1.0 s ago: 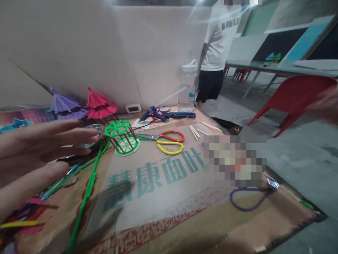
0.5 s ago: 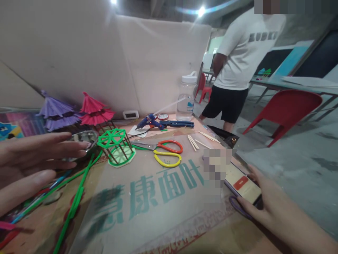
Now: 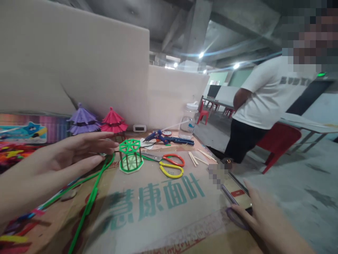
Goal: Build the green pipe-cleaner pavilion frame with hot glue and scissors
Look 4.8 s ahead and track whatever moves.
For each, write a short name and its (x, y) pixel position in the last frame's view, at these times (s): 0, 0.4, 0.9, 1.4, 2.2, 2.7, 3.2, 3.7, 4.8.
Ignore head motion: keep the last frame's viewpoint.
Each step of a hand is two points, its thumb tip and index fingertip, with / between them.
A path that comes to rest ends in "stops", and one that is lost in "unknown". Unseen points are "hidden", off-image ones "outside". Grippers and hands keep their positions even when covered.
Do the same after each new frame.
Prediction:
green pipe-cleaner pavilion frame: (130, 155) (130, 155) (125, 166) (107, 153) (110, 155) (120, 165) (125, 176) (124, 175) (119, 185)
red and yellow scissors: (164, 163) (164, 163) (164, 163) (161, 167) (158, 199) (173, 185) (170, 177) stops
smartphone in purple case: (233, 188) (218, 193) (218, 193) (218, 193) (218, 193) (218, 193) (218, 193) hidden hidden
short green pipe cleaner piece: hidden hidden hidden hidden hidden hidden hidden (153, 121) (138, 150)
left hand: (105, 156)/(111, 138) (113, 147)/(112, 135) (130, 169)/(125, 143) (108, 153)/(104, 129) (114, 152)/(103, 130) (124, 165)/(121, 140) (124, 185)/(131, 148) (124, 182)/(130, 149) (116, 155)/(122, 152)
right hand: (233, 199)/(240, 178) (150, 165)/(155, 157) (141, 162)/(136, 159) (153, 159)/(153, 156) (147, 183)/(149, 181) (165, 170)/(165, 166) (152, 156)/(151, 157) (158, 132)/(156, 128) (142, 153)/(141, 153)

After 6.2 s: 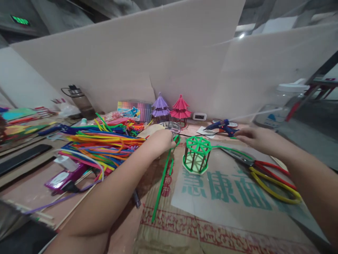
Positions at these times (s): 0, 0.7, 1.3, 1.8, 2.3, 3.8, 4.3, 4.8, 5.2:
green pipe-cleaner pavilion frame: (196, 155) (196, 155) (199, 153) (199, 154) (193, 150) (190, 148) stops
blue hot glue gun: (220, 125) (220, 125) (220, 125) (221, 124) hidden (227, 161) stops
long green pipe cleaner: (162, 182) (243, 160) (288, 192) stops
left hand: (177, 140)/(173, 141) (220, 142)/(218, 147) (196, 149)/(194, 145) (195, 152)/(195, 152) (195, 148)/(193, 149) (190, 142)/(190, 142) stops
right hand: (237, 137)/(235, 137) (292, 109)/(273, 111) (227, 157)/(233, 158) (223, 131)/(223, 128) unknown

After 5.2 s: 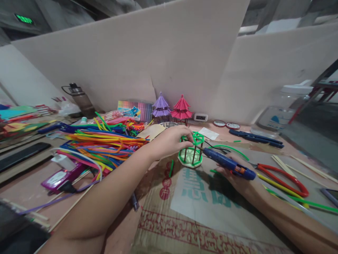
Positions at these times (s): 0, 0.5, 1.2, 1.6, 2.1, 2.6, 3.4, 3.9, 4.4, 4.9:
blue hot glue gun: (229, 163) (229, 163) (227, 162) (231, 162) (229, 162) (230, 160) (230, 159) (245, 120) (218, 127) (221, 127)
left hand: (192, 145)/(192, 144) (193, 145)/(192, 144) (193, 145)/(193, 144) (183, 144)/(186, 143) (184, 144)/(185, 144) (186, 144)/(186, 144) (186, 144)/(187, 144) (184, 144)/(185, 144) (188, 144)/(187, 145) (188, 146)/(190, 146)
right hand: (215, 167)/(220, 166) (217, 167)/(219, 165) (215, 165)/(221, 166) (218, 164)/(219, 162) (217, 165)/(222, 165) (219, 163)/(222, 160) (218, 161)/(222, 161) (234, 124)/(228, 132) (216, 132)/(221, 134) (232, 144)/(231, 141)

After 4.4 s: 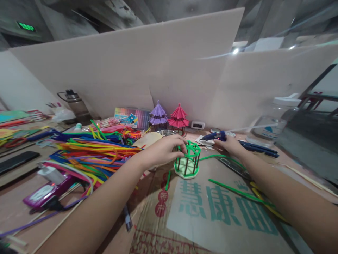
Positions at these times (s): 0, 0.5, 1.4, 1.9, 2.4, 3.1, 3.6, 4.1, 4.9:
long green pipe cleaner: (243, 194) (243, 194) (252, 182) (247, 176) (248, 176) (248, 175) (249, 173) (249, 174) (254, 172)
left hand: (185, 155)/(185, 156) (186, 157)/(187, 157) (188, 158)/(190, 157) (190, 163)/(189, 156) (192, 162)/(190, 157) (192, 161)/(190, 158) (189, 161)/(189, 157) (191, 161)/(191, 159) (191, 161)/(192, 156)
right hand: (213, 141)/(218, 143) (230, 154)/(228, 150) (203, 167)/(200, 168) (204, 165)/(203, 164) (202, 163)/(202, 162) (207, 157)/(202, 153) (205, 158)/(200, 155) (205, 158)/(199, 155) (203, 160)/(199, 150)

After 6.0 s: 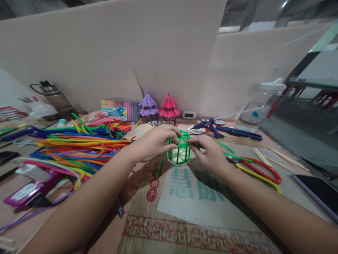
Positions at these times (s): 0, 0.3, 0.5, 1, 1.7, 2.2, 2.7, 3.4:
green pipe-cleaner pavilion frame: (180, 148) (179, 148) (179, 149) (179, 149) (182, 149) (184, 151) (185, 151) (181, 159)
long green pipe cleaner: (231, 155) (230, 157) (231, 157) (232, 158) (236, 165) (235, 160) (234, 155) (220, 184)
left hand: (178, 146)/(177, 147) (176, 147)/(178, 144) (179, 148)/(180, 143) (179, 149)/(179, 146) (179, 148)/(181, 145) (184, 153)/(183, 153) (185, 150)/(188, 148) (169, 151)/(178, 150)
right hand: (191, 145)/(186, 143) (190, 146)/(186, 143) (190, 146)/(186, 143) (189, 146)/(187, 144) (189, 162)/(187, 160) (191, 155)/(188, 151) (192, 155)/(189, 157) (197, 150)/(191, 150)

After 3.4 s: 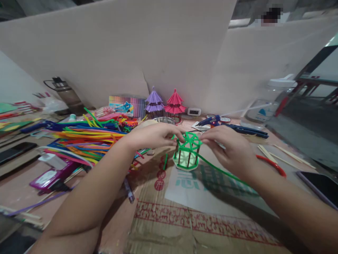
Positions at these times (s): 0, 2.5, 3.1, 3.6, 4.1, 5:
long green pipe cleaner: (224, 173) (236, 175) (236, 175) (236, 175) (236, 175) (199, 150)
short green pipe cleaner piece: (165, 162) (165, 162) (166, 156) (211, 127) hidden hidden
left hand: (175, 144)/(184, 143) (173, 117)/(167, 128) (163, 160)/(158, 160) (217, 136)/(211, 142) (188, 149)/(190, 141) (190, 147)/(193, 146)
right hand: (203, 142)/(197, 142) (221, 134)/(213, 133) (235, 122)/(234, 129) (210, 142)/(204, 148) (230, 136)/(232, 142) (204, 150)/(202, 153)

